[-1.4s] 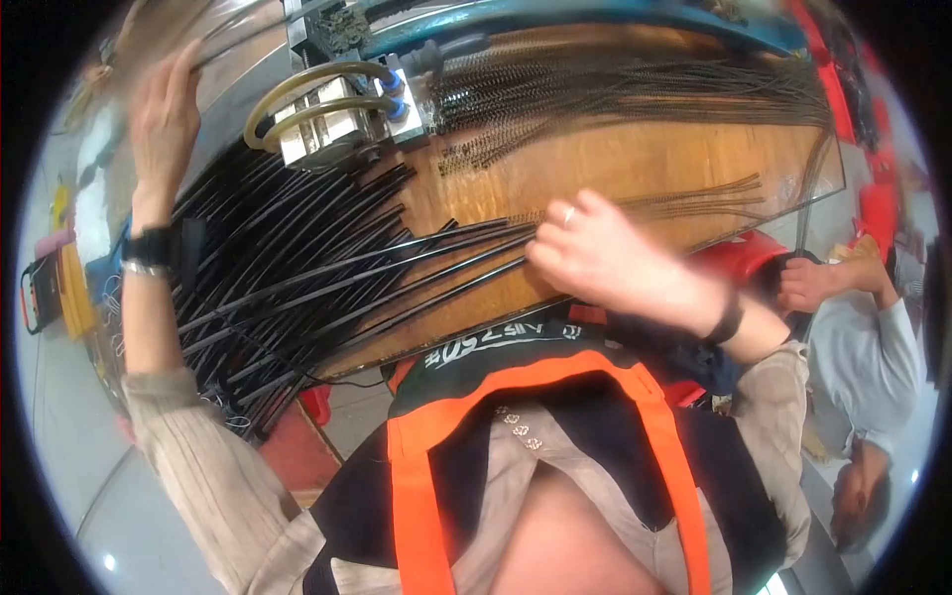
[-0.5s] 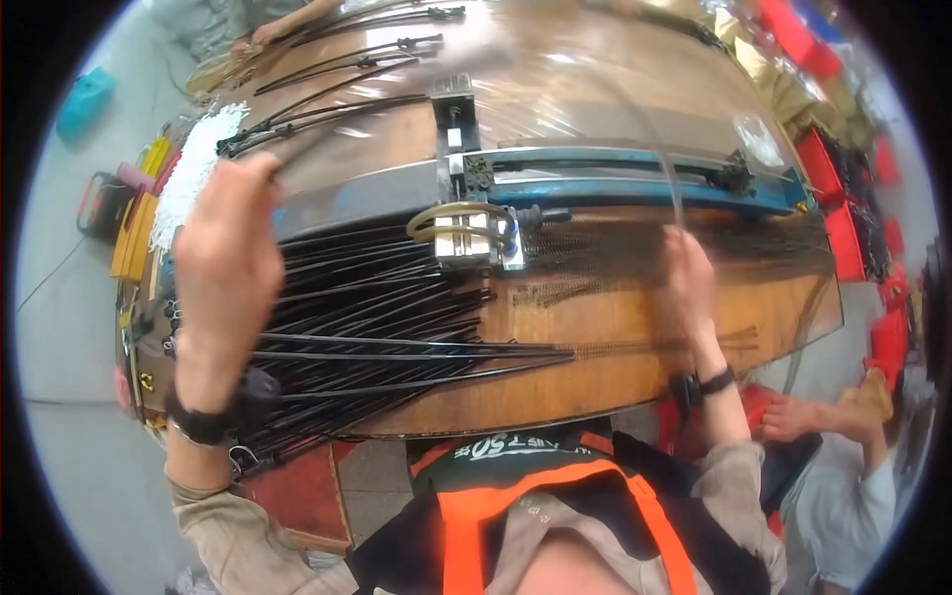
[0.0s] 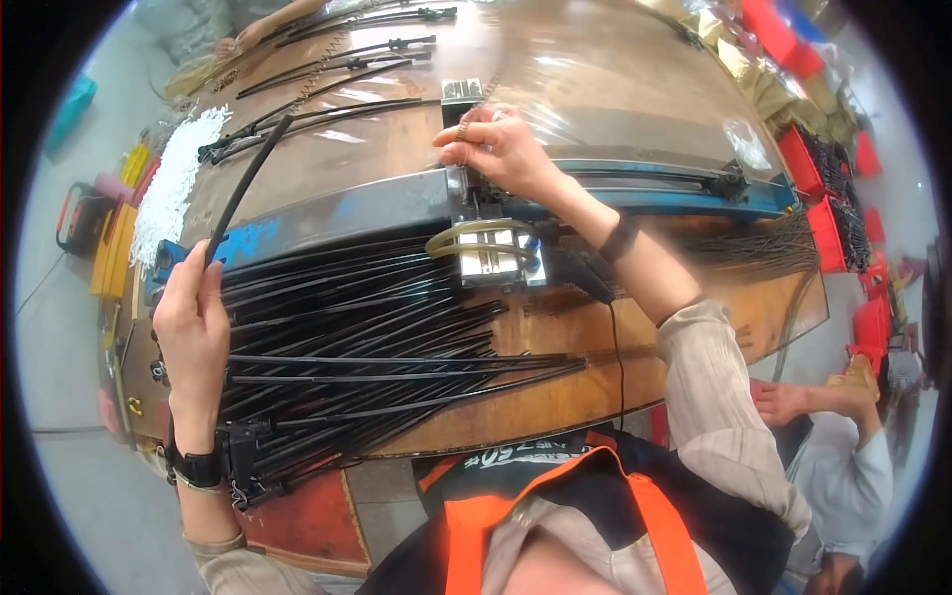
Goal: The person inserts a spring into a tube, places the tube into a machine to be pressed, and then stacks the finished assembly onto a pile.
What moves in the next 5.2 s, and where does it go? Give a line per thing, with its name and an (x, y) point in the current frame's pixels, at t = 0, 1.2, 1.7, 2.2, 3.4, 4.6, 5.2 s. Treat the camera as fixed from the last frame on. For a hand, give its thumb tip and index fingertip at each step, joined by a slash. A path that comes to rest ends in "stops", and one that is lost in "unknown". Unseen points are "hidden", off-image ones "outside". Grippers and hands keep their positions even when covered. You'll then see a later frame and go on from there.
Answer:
black tube with handle: (213, 248) (307, 202) (313, 204) (348, 200) (319, 148) stops
black tube with handle: (409, 403) (409, 403) (409, 403) (409, 403) (329, 241) (316, 211) (310, 198)
long coil spring: (424, 7) (596, 162) (546, 163) hidden hidden hidden hidden
long coil spring: (656, 352) (656, 352) (656, 352) hidden (615, 179) (601, 168) (603, 162)
left hand: (208, 267)/(203, 240) (423, 179)/(410, 185) (408, 173)/(401, 180) (416, 185)/(409, 192) (381, 225)/(383, 206) (332, 217)/(337, 203) (431, 177)/(417, 179)
right hand: (444, 152)/(440, 140) (694, 172)/(697, 169) (625, 228)/(619, 206) (577, 254)/(566, 235) (677, 261)/(678, 245) (680, 164)/(680, 162) (687, 168)/(691, 169)

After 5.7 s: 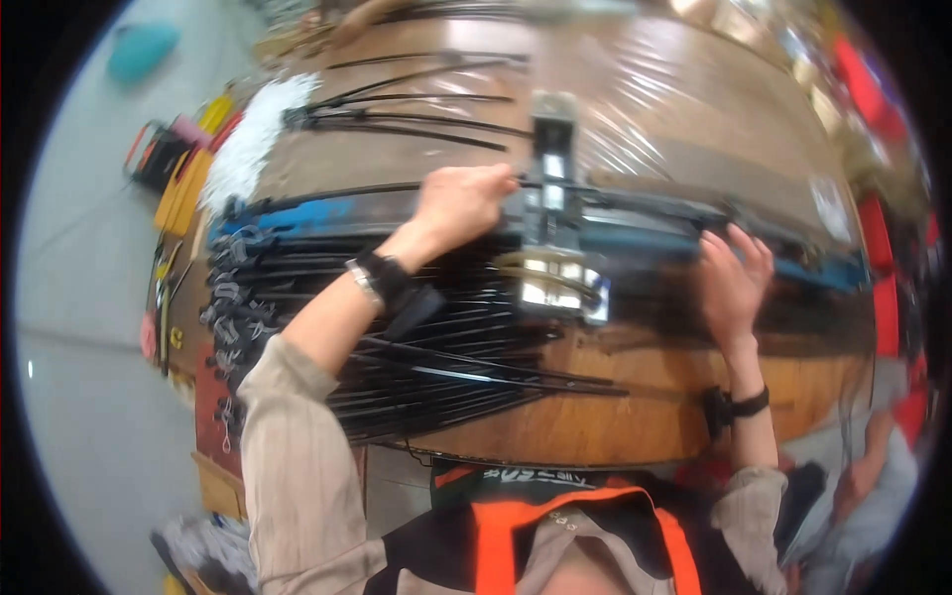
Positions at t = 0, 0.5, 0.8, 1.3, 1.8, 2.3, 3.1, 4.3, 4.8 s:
black tube with handle: (402, 186) (427, 192) (396, 146) (410, 139) stops
black tube with handle: (454, 357) (454, 357) (454, 357) (434, 354) (302, 122) (268, 197) (401, 186) (436, 182) (460, 190)
long coil spring: (684, 394) (684, 394) (693, 387) (707, 375) (718, 124) (527, 10) (692, 215) (612, 191) hidden
left hand: (508, 185)/(499, 185) (505, 185)/(496, 187) (459, 153)/(461, 143) (529, 367)/(540, 347) (312, 134)/(328, 112) (265, 210)/(261, 187) (501, 182)/(492, 180) (497, 181)/(486, 181) (507, 176)/(496, 176)
right hand: (712, 259)/(708, 239) (642, 283)/(640, 261) (637, 347)/(637, 333) (631, 370)/(633, 353) (722, 268)/(718, 256) (518, 170)/(517, 161) (773, 230)/(775, 229) (675, 281)/(676, 260) (634, 272)/(637, 257)

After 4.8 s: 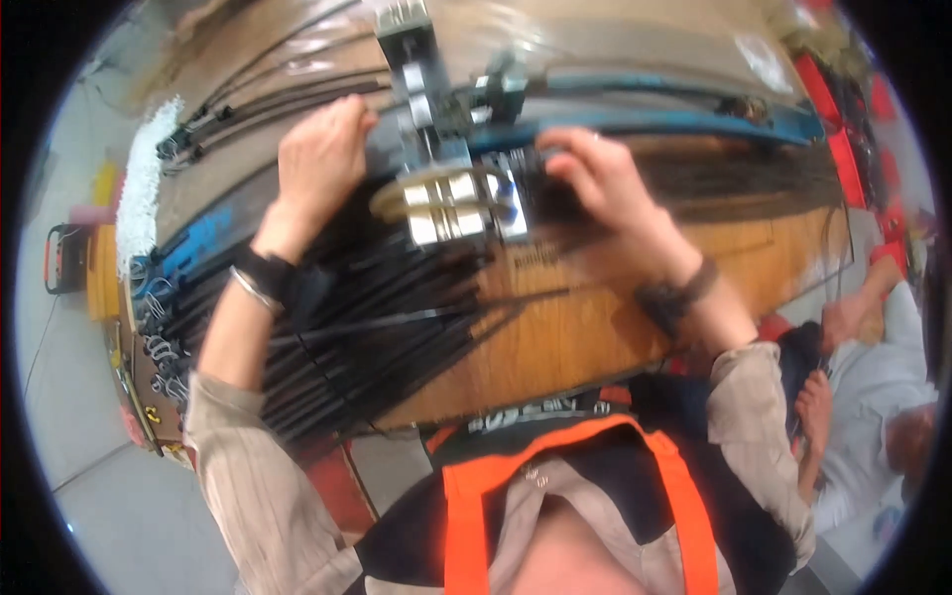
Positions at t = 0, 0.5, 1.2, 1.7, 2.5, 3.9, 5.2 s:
black tube with handle: (290, 156) (216, 162) (216, 162) (216, 162) (216, 162) hidden hidden
black tube with handle: (387, 320) (363, 318) (127, 200) (170, 232) (269, 172) (304, 136) hidden
long coil spring: (632, 283) (677, 267) outside outside (589, 85) hidden hidden
left hand: (371, 115)/(359, 120) (443, 313)/(450, 304) (105, 252)/(92, 219) (154, 253)/(144, 227) (370, 129)/(357, 130) (365, 114)/(354, 119) (368, 324)/(372, 299)
right hand: (551, 168)/(550, 151) (551, 285)/(562, 270) (417, 64)/(414, 59) (369, 118)/(368, 114) (699, 87)/(702, 86) (561, 183)/(554, 161) (541, 270)/(539, 252)

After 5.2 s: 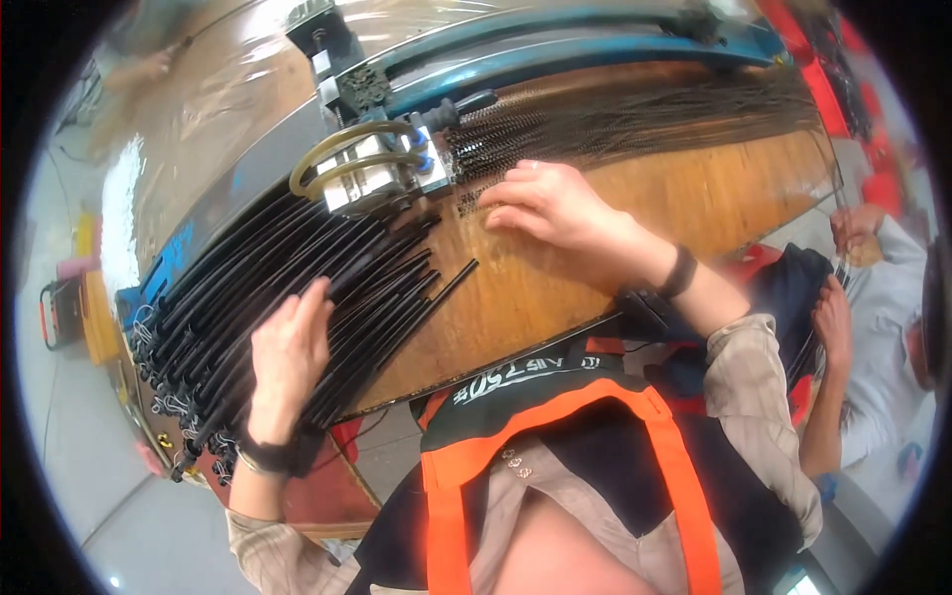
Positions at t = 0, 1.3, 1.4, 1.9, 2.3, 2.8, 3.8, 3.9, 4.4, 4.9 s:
black tube with handle: (305, 305) (403, 73) (422, 64) (419, 42) (342, 102) (105, 198) (224, 173) (221, 176) (218, 182) (233, 167)
long coil spring: (625, 171) (711, 100) (727, 92) (701, 99) (660, 108) outside (530, 28) (538, 22) (508, 25) hidden
left hand: (328, 303)/(327, 276) (438, 71)/(463, 50) (478, 63)/(504, 48) (474, 58)/(509, 38) (347, 96)/(379, 65) (97, 221)/(90, 203) (295, 108)/(285, 116) (298, 113)/(287, 122) (299, 113)/(288, 125) (288, 117)/(280, 126)
right hand: (494, 219)/(490, 201) (628, 85)/(631, 40) (668, 73)/(679, 43) (629, 78)/(641, 37) (579, 82)/(588, 35) (355, 51)/(352, 45) (653, 14)/(655, 12) (648, 13)/(651, 11) (630, 23)/(620, 2) (531, 100)/(511, 77)

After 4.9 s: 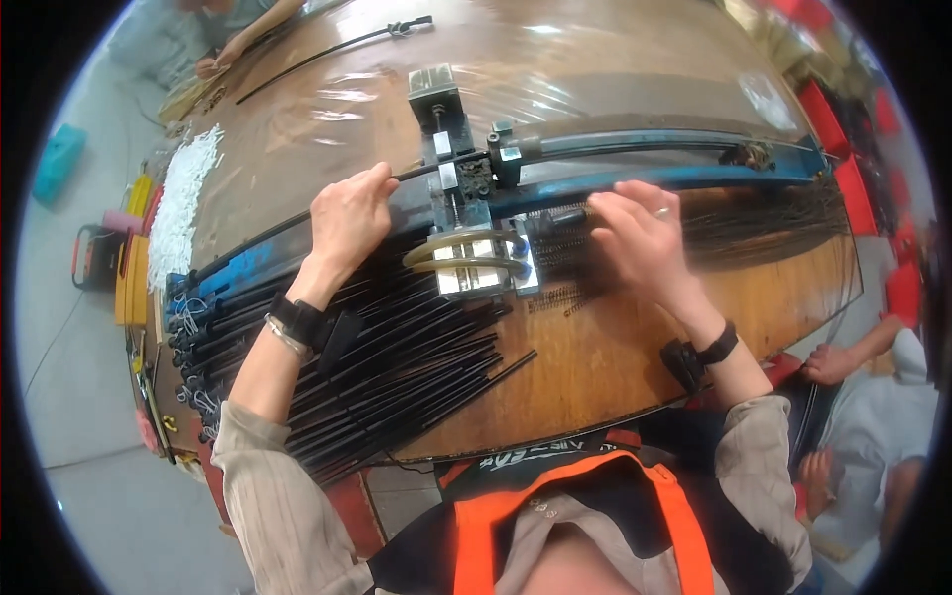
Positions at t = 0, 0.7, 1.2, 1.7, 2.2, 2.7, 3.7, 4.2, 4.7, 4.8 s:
black tube with handle: (327, 205) (280, 164) (305, 146) stops
black tube with handle: hidden hidden hidden hidden (385, 404) (463, 400) (484, 188) (397, 237) (173, 206) (181, 208)
long coil spring: hidden hidden hidden (659, 268) (675, 288) (717, 318) (736, 197) (701, 236) (538, 42) (510, 18)
left hand: (393, 179)/(384, 184) (312, 173)/(310, 168) (417, 356)/(407, 353) (412, 336)/(400, 332) (451, 370)/(437, 369) (530, 381)/(513, 383) (493, 205)/(548, 167) (388, 246)/(425, 208) (183, 221)/(179, 192) (178, 225)/(173, 195)
right hand: (609, 221)/(598, 200) (576, 317)/(567, 312) (561, 284)/(564, 271) (560, 277)/(561, 262) (582, 300)/(571, 278) (597, 342)/(584, 321) (685, 195)/(705, 150) (588, 220)/(586, 181) (587, 162)/(579, 148) (530, 154)/(521, 143)

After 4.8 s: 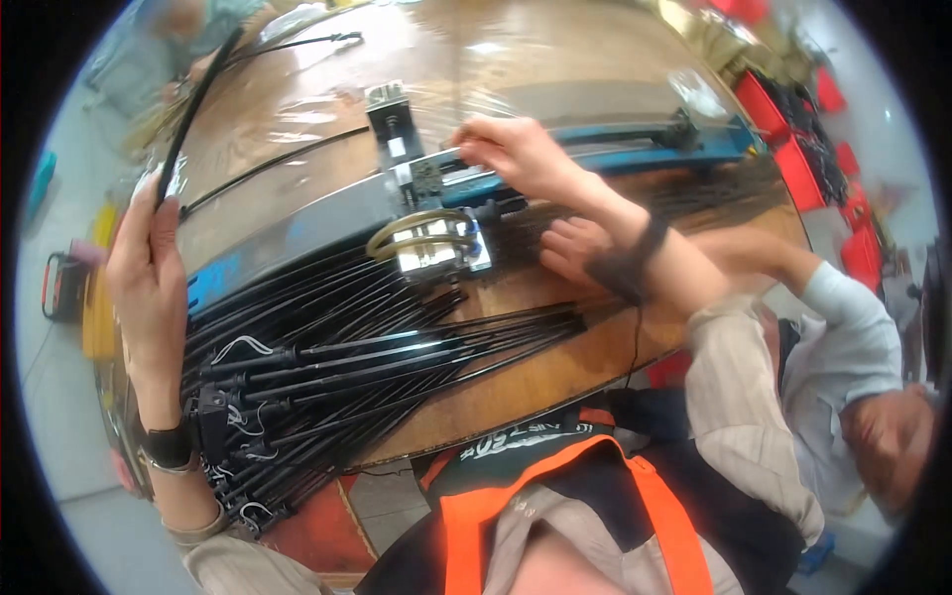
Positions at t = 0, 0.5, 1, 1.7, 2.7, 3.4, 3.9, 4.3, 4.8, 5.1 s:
black tube with handle: (159, 201) (178, 279) (182, 277) (181, 283) (267, 220) (294, 216) (272, 186) (249, 132) stops
black tube with handle: hidden hidden hidden hidden hidden hidden (415, 333) (408, 336) (439, 296) (185, 152)
long coil spring: (454, 30) (312, 21) (277, 38) (327, 112) (545, 131) hidden hidden hidden hidden hidden
long coil spring: hidden hidden hidden hidden hidden hidden (642, 269) (651, 273) (682, 242) (599, 37)
left hand: (156, 217)/(152, 188) (173, 290)/(164, 268) (183, 281)/(175, 263) (183, 285)/(177, 265) (366, 177)/(352, 183) (360, 182)/(349, 189) (325, 171)/(324, 168) (429, 336)/(437, 318) (454, 298)/(478, 268) (193, 171)/(204, 126)
right hand: (474, 149)/(465, 140) (367, 143)/(365, 131) (363, 142)/(360, 139) (466, 119)/(460, 119) (639, 126)/(637, 119) (545, 211)/(533, 192) (556, 265)/(559, 252) (564, 327)/(563, 311) (608, 258)/(629, 222) (597, 167)/(596, 156)

